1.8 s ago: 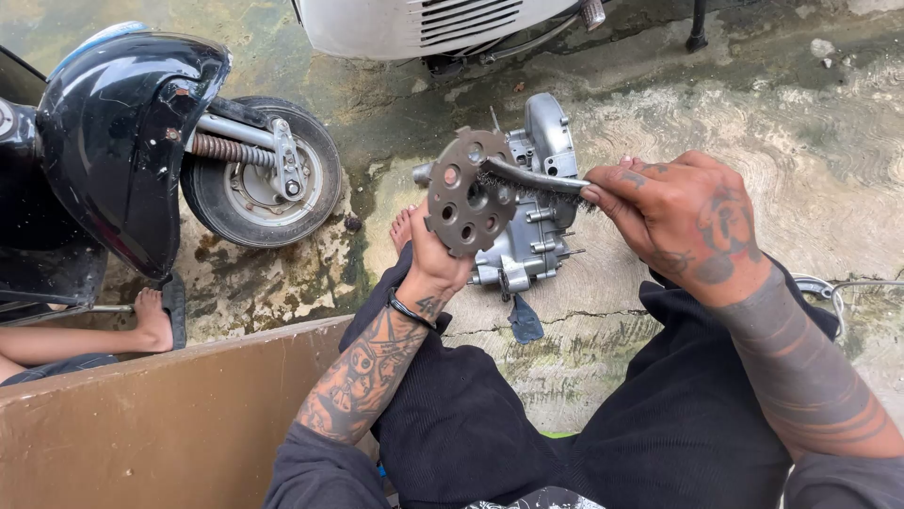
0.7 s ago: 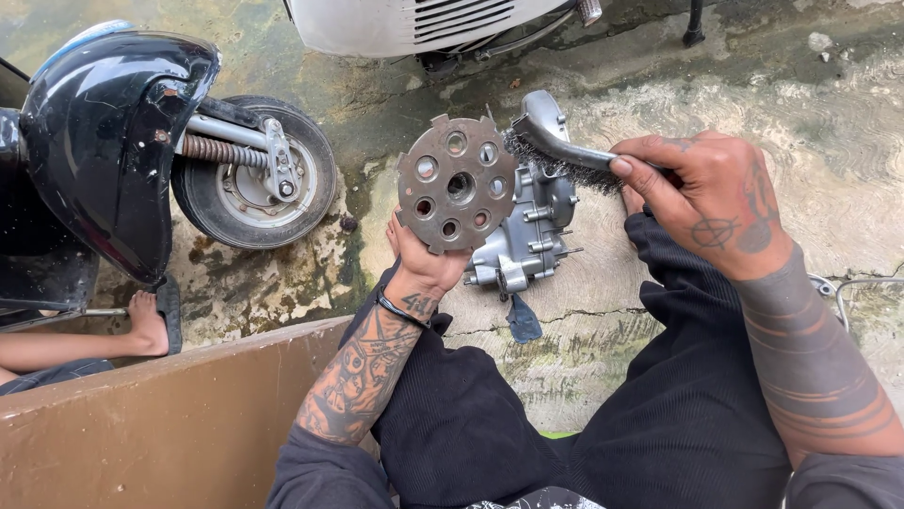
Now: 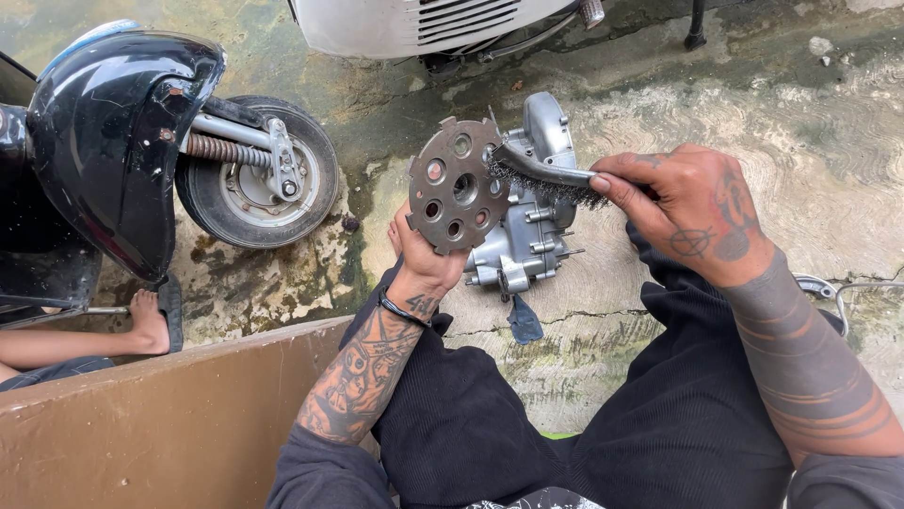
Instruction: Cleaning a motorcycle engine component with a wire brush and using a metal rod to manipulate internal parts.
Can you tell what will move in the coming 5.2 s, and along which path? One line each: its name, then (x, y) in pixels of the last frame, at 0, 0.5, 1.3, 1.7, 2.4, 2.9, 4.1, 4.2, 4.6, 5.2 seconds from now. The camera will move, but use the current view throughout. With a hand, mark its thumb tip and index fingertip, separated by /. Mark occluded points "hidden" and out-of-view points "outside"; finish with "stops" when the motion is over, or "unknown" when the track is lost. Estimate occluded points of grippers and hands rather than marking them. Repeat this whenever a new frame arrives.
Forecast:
round metal clutch plate with holes: (459, 185) (463, 185) (461, 179) (457, 175) (450, 185) (462, 201) (466, 203) (461, 197) (452, 192) (456, 190)
wire brush with red handle: (576, 178) (576, 182) (560, 194) (548, 201) (536, 203) (528, 203) (535, 199) stops
left hand: (423, 196)/(432, 192) (433, 176)/(456, 161) (429, 191)/(453, 180) (430, 181)/(455, 170) (405, 205)/(443, 190) (412, 198)/(460, 177) (415, 203)/(456, 181) (420, 200)/(461, 171) (405, 198)/(446, 183) (424, 189)/(457, 163)
right hand: (599, 179)/(594, 176) (596, 183)/(592, 177) (583, 199)/(573, 209) (579, 216)/(541, 180) (590, 228)/(541, 190) (584, 230)/(530, 194) (589, 227)/(540, 191) (597, 228)/(546, 191) stops

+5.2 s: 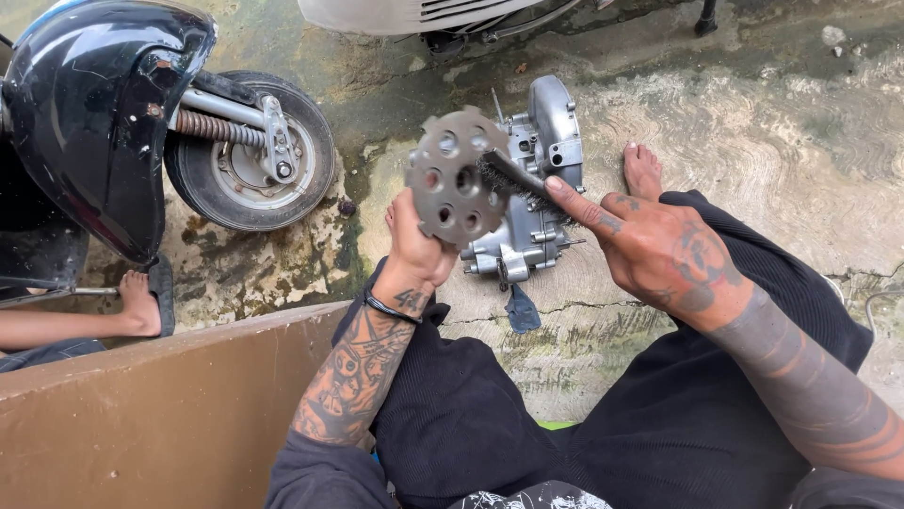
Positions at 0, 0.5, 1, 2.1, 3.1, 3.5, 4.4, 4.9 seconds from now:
round metal clutch plate with holes: (460, 177) (466, 177) (484, 193) (483, 206) (493, 207) (492, 213) (494, 228) (491, 217)
wire brush with red handle: (547, 191) (543, 189) (548, 188) (541, 194) (586, 159) (669, 110) (649, 110) (639, 117)
left hand: (428, 175)/(462, 149) (426, 174)/(469, 170) (426, 177)/(467, 156) (457, 198)/(492, 173) (462, 193)/(478, 153) (453, 194)/(467, 157) (410, 254)/(418, 230) (432, 210)/(441, 183)
right hand: (610, 225)/(557, 184) (600, 223)/(556, 183) (604, 219)/(561, 181) (598, 227)/(554, 187) (614, 212)/(607, 141) (665, 153)/(697, 55) (659, 151)/(668, 62) (654, 154)/(657, 73)

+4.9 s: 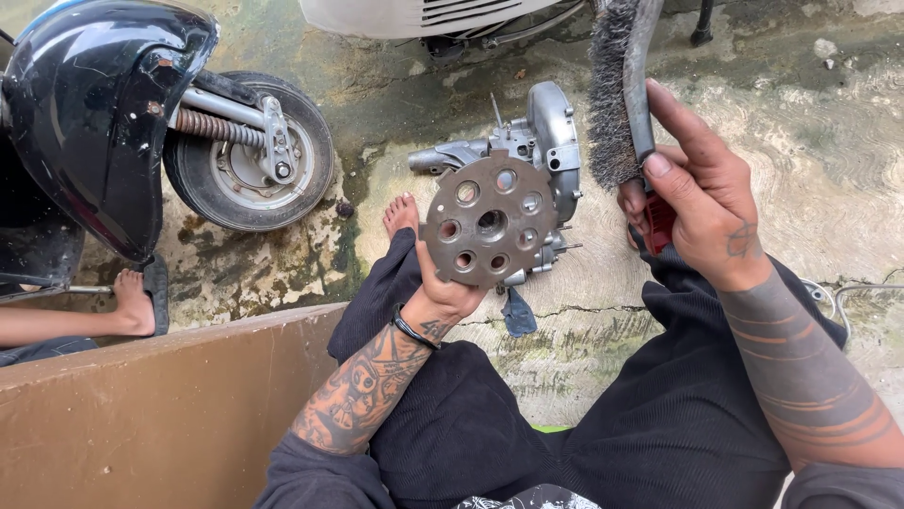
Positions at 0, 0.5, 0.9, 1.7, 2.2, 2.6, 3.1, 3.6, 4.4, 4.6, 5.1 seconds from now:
round metal clutch plate with holes: (489, 222) (467, 195) (473, 199) (478, 204) stops
wire brush with red handle: (636, 127) (574, 165) (563, 179) (553, 189) stops
left hand: (431, 215)/(440, 188) (436, 186)/(452, 161) (450, 193)/(461, 191) (455, 194)/(465, 198) (458, 192)/(464, 194) stops
right hand: (650, 164)/(654, 85) (610, 192)/(578, 144) (600, 200)/(565, 155) (590, 211)/(556, 163) (590, 211)/(552, 165) (588, 212)/(552, 165) (590, 208)/(554, 161) (592, 214)/(553, 168) (596, 206)/(559, 161) (594, 212)/(557, 169) (595, 214)/(559, 170)

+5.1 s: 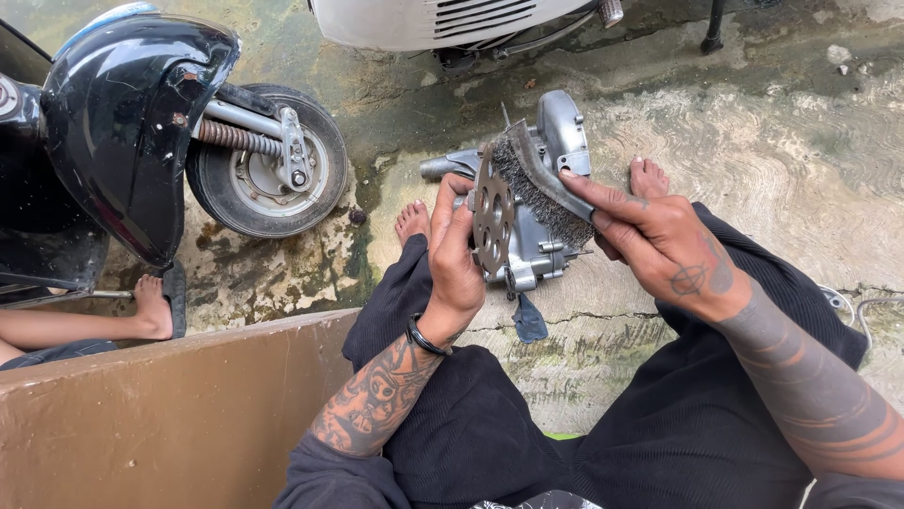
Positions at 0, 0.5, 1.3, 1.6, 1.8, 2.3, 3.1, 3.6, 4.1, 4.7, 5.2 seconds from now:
wire brush with red handle: (561, 195) (561, 191) (563, 189) (563, 189) (563, 189) (553, 195) (551, 198) (550, 199) (590, 153) (621, 126) (547, 245)
left hand: (475, 201)/(479, 199) (471, 202)/(480, 200) (473, 205)/(478, 204) (475, 203)/(480, 203) (470, 203)/(479, 210) (471, 200)/(480, 200) (477, 199)/(481, 201) (471, 202)/(478, 197) (464, 209)/(479, 171) (434, 203)/(454, 170) (399, 246)/(420, 220)
right hand: (606, 216)/(569, 173) (603, 209)/(565, 170) (606, 209)/(570, 168) (605, 208)/(568, 167) (606, 207)/(568, 165) (594, 217)/(560, 171) (582, 220)/(553, 167) (582, 222)/(551, 171) (617, 178)/(596, 122) (648, 154)/(629, 107) (579, 252)/(538, 225)

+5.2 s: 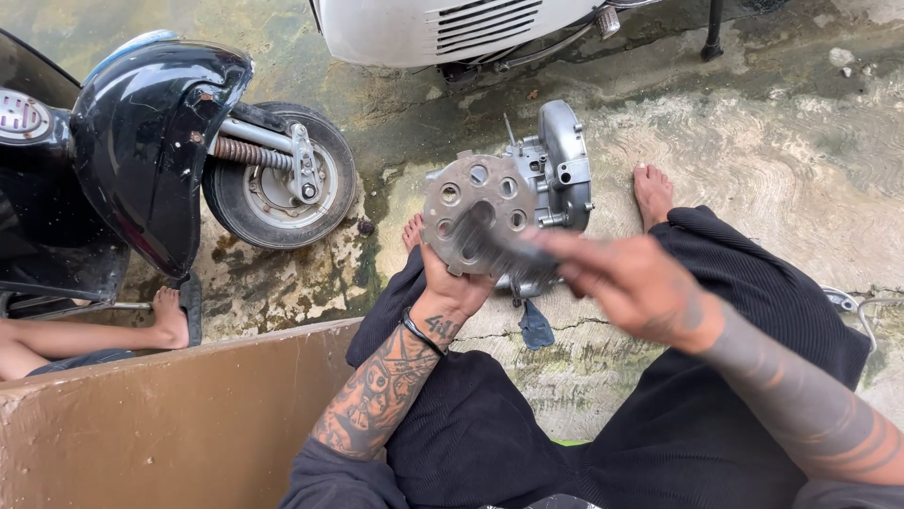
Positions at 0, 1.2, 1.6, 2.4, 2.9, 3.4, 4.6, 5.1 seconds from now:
round metal clutch plate with holes: (480, 213) (493, 244) (447, 245) (467, 256) (483, 230) (492, 227) (564, 95) (590, 86)
wire brush with red handle: (534, 254) (549, 246) (712, 116) (588, 202) (527, 184) (535, 172) (632, 67) (667, 80)
left hand: (398, 258)/(419, 232) (395, 218)/(421, 197) (393, 229)/(420, 210) (464, 251)/(468, 244) (490, 249)/(476, 227) (494, 248)/(483, 222) outside/(454, 485) outside
right hand: (565, 261)/(525, 236) (588, 251)/(542, 239) (728, 115)/(702, 76) (620, 214)/(587, 183) (530, 201)/(522, 176) (526, 217)/(533, 152) (612, 84)/(634, 31) (651, 58)/(675, 25)

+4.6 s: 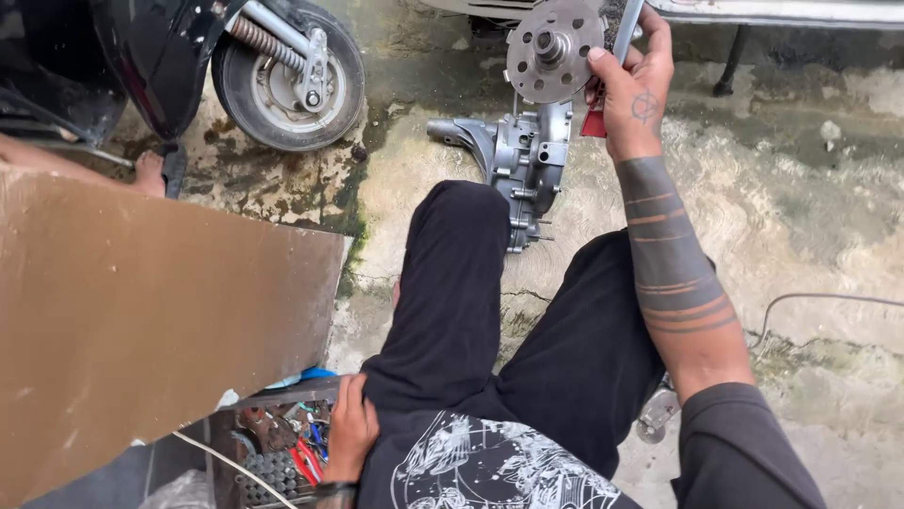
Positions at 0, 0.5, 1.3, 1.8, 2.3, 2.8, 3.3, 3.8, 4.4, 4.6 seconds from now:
round metal clutch plate with holes: (555, 51) (580, 49) (532, 78) (469, 172) (435, 211) (416, 192) (426, 193) (441, 192) stops
wire brush with red handle: (619, 42) (644, 64) (600, 57) (523, 132) (527, 146) (520, 129) (460, 179) (469, 160) (470, 175) (525, 129)
left hand: (364, 398)/(366, 375) (373, 461)/(360, 415) (377, 191)/(389, 152) (425, 173)/(477, 161) (391, 181)/(445, 183) (369, 165)/(427, 156) (380, 162)/(435, 157) (406, 168)/(446, 159) (409, 161)/(447, 159) (415, 168)/(448, 163)
right hand: (596, 52)/(630, 9) (636, 39)/(665, 14) (575, 78)/(607, 23) (510, 167)/(527, 120) (538, 168)/(537, 132) (524, 154)/(524, 122) (463, 186)/(459, 170) (476, 167)/(474, 154) (475, 179)/(474, 173) (532, 134)/(535, 126)

